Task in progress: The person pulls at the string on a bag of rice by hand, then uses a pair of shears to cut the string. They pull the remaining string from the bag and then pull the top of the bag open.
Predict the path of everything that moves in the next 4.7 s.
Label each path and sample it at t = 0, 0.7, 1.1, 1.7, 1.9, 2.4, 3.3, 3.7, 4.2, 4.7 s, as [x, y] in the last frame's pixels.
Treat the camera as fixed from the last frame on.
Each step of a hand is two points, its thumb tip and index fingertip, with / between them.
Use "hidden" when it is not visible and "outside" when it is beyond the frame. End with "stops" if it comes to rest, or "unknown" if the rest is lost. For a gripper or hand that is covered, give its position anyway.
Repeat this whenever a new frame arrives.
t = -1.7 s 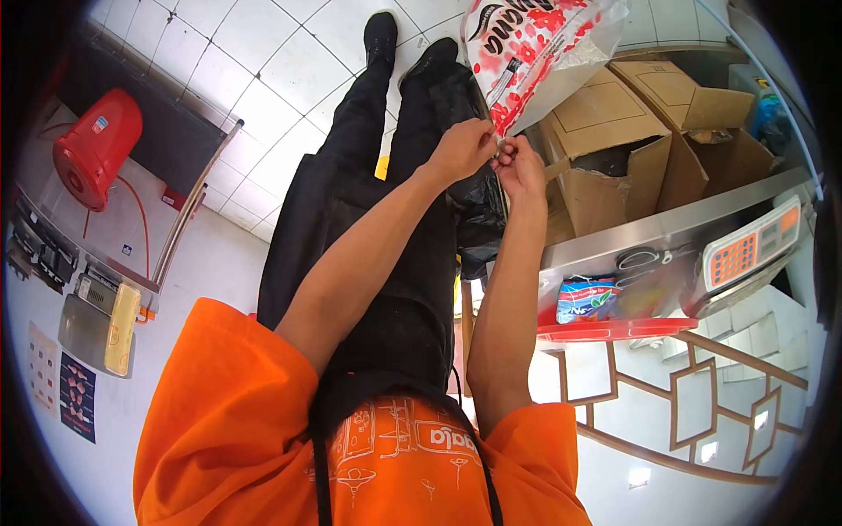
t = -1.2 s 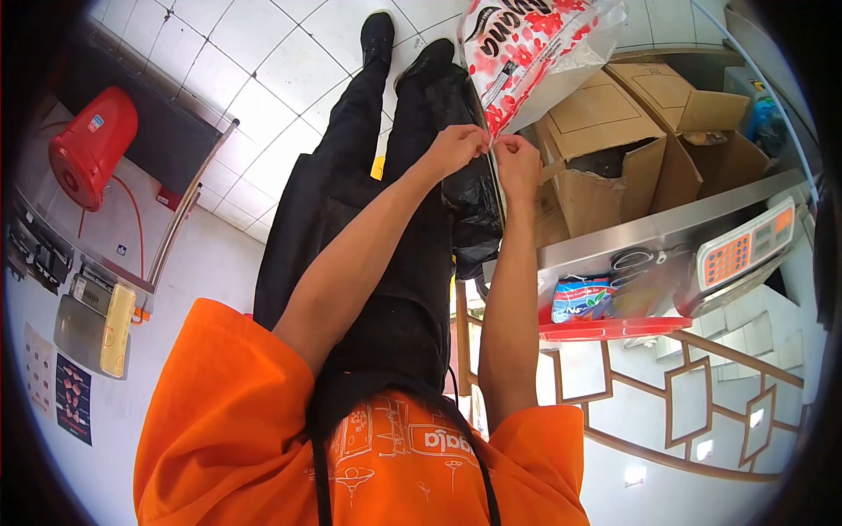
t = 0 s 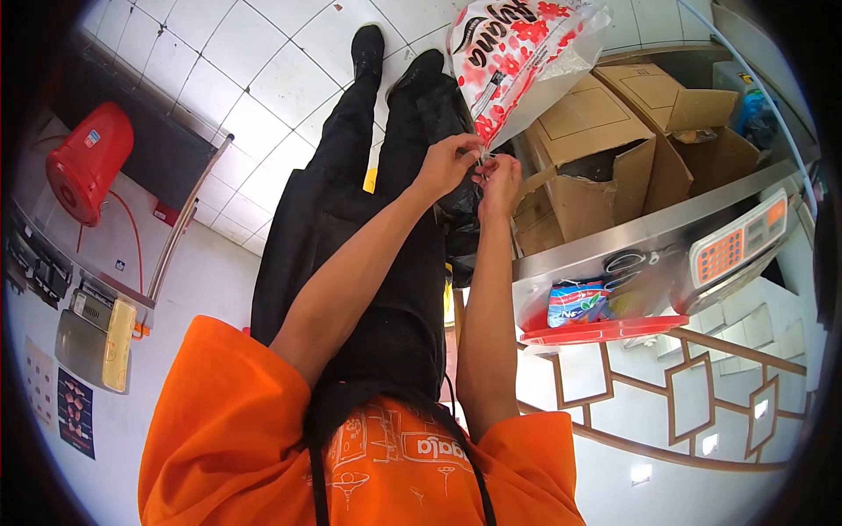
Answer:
left hand: [478, 148]/[479, 140] [481, 152]/[480, 150] [478, 149]/[476, 140] [469, 148]/[463, 145] [464, 144]/[460, 132] [485, 152]/[479, 147] [482, 140]/[481, 153] [478, 146]/[473, 140] [485, 140]/[480, 151] [484, 140]/[478, 152]
right hand: [498, 152]/[496, 151] [490, 154]/[491, 147] [488, 153]/[489, 147] stops

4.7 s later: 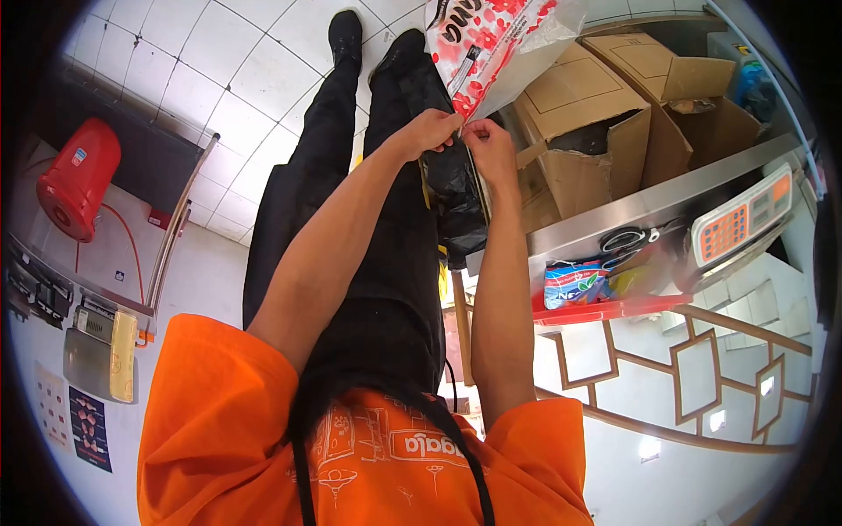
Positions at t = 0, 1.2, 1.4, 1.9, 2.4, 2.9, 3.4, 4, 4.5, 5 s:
white rice bag with red flowers: [500, 37] [499, 36] [499, 36] [497, 45] [506, 34] [494, 38] [500, 47] [476, 66] [466, 63] [467, 59]
left hand: [464, 118]/[460, 131] [461, 123]/[456, 120] [462, 125]/[456, 128] [454, 120]/[451, 129] [456, 131]/[455, 128] [448, 112]/[450, 110] [446, 97]/[451, 96] [441, 110]/[443, 113] [454, 129]/[455, 128] [445, 121]/[450, 113]
right hand: [465, 128]/[468, 123] [468, 126]/[469, 127] [469, 127]/[470, 128] [534, 118]/[530, 118] [474, 131]/[474, 125] [452, 120]/[465, 119] [449, 97]/[468, 102] [459, 134]/[472, 127] [466, 139]/[474, 137] [469, 137]/[469, 132]

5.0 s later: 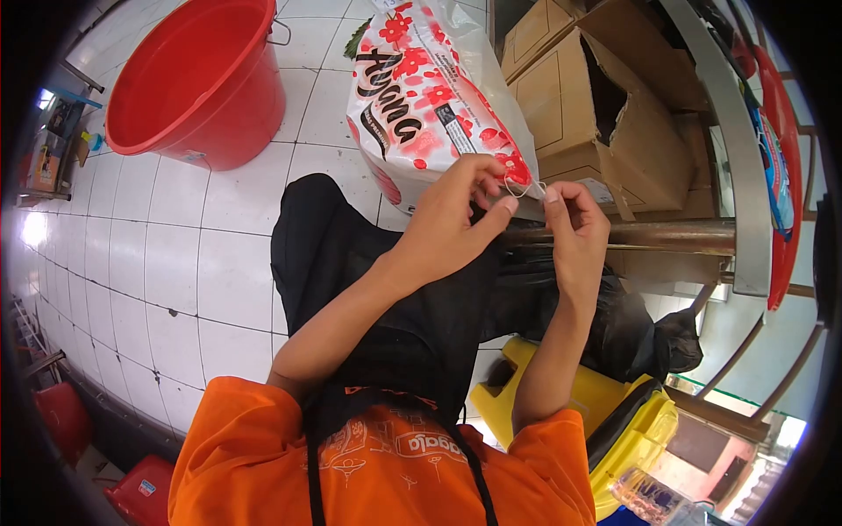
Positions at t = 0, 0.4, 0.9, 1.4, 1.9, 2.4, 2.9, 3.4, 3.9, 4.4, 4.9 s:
white rice bag with red flowers: [438, 103] [431, 112] [436, 110] [437, 113] [435, 111] [436, 114] [435, 113] [445, 102] [480, 98] stops
thin white string: [518, 189] hidden hidden hidden hidden hidden hidden hidden [515, 200] [521, 203] [527, 220]
left hand: [506, 192]/[500, 181] [532, 190]/[520, 155] [525, 200]/[516, 188] [509, 204]/[507, 192] [496, 206]/[497, 198] [505, 206]/[509, 194] [508, 209]/[510, 195] [527, 183]/[532, 153] [537, 176]/[532, 164] [542, 173]/[536, 157] [534, 182]/[530, 172]
right hand: [549, 189]/[543, 190] [550, 177]/[545, 170] [538, 211]/[535, 195] [519, 199]/[528, 190] [554, 169]/[559, 159] [515, 200]/[523, 196] [527, 201]/[529, 198] [529, 221]/[533, 189] [529, 207]/[532, 199] [528, 207]/[516, 210] [529, 229]/[531, 248]

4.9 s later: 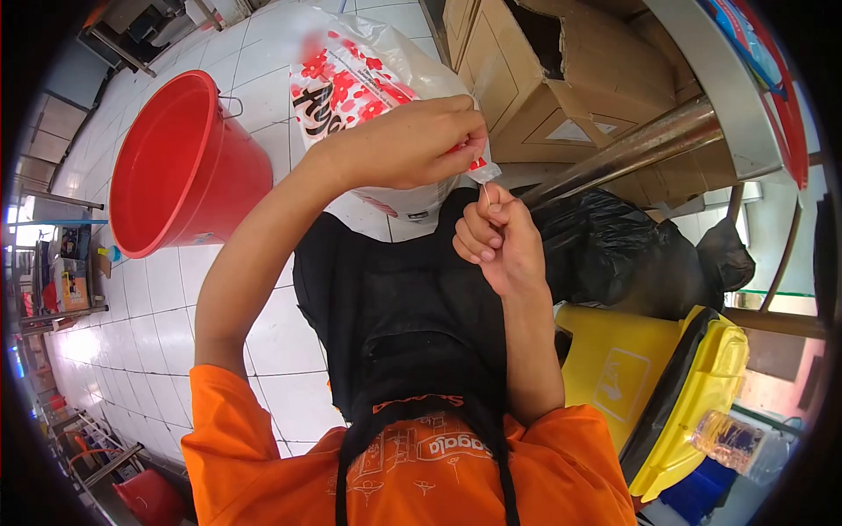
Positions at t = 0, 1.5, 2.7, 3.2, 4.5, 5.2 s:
white rice bag with red flowers: [382, 97] [384, 99] [380, 106] [370, 99] [367, 123] [363, 128]
thin white string: [485, 191] [495, 214] [449, 205] hidden hidden hidden
left hand: [473, 151]/[468, 142] [465, 190]/[478, 162] [482, 155]/[474, 155] [428, 167]/[417, 136] [449, 174]/[451, 171] [446, 184]/[445, 174]
right hand: [489, 198]/[499, 217] [503, 223]/[503, 235] [425, 231]/[429, 242] [511, 180]/[514, 181] [465, 175]/[467, 159] [497, 148]/[505, 144]

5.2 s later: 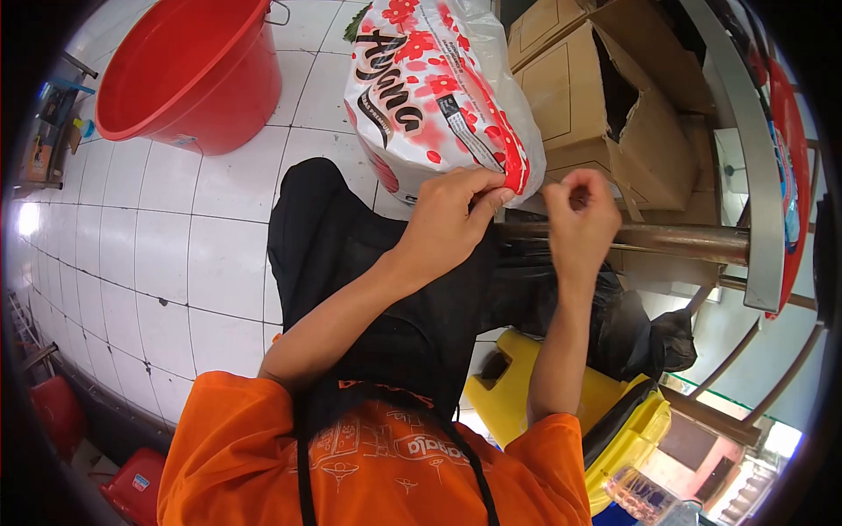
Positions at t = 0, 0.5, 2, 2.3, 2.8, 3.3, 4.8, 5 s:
white rice bag with red flowers: [443, 100] [447, 97] [522, 140] [519, 135] [506, 135] [480, 145] [461, 92] [449, 104]
left hand: [502, 194]/[502, 183] [503, 198]/[508, 177] [486, 190]/[492, 167] [492, 156]/[496, 161] [461, 134]/[465, 131] [444, 134]/[454, 111] [508, 177]/[507, 187] [508, 196]/[509, 193]
right hand: [556, 182]/[565, 182] [522, 184]/[530, 182] [517, 199]/[526, 200] [509, 185]/[519, 187] [483, 169]/[492, 169] [476, 157]/[481, 153] [518, 201]/[525, 199] [524, 201]/[532, 193]

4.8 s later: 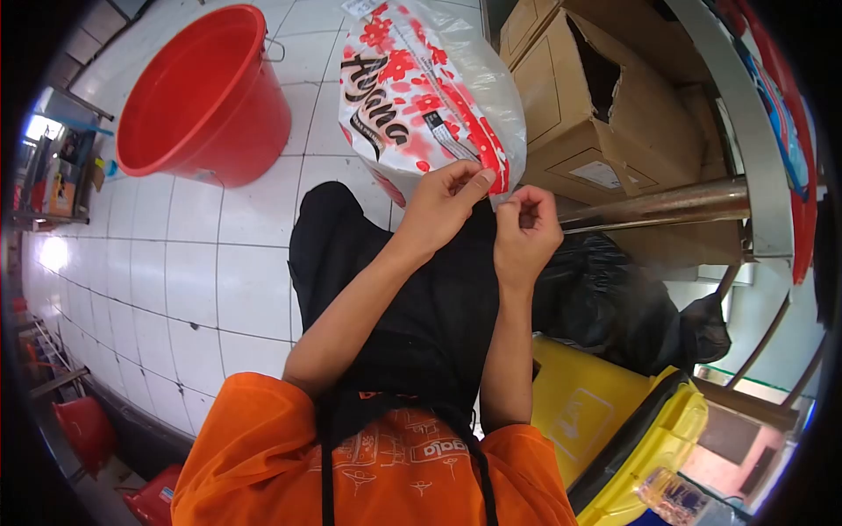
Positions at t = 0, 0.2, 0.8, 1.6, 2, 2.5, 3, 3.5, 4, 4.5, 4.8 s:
white rice bag with red flowers: [432, 99] [423, 111] [420, 90] [413, 93] [413, 95] [413, 129] stops
black and white shears: hidden hidden hidden hidden hidden [556, 247] [559, 239] [552, 223] [539, 224] [571, 218] [575, 211]
left hand: [489, 171]/[492, 182] [492, 189]/[495, 187] [483, 185]/[481, 181] [497, 184]/[495, 171] [490, 177]/[486, 174] [485, 176]/[489, 176] [485, 170]/[491, 171] [479, 154]/[491, 161] [477, 160]/[489, 169] [480, 164]/[486, 168] [479, 166]/[481, 169]

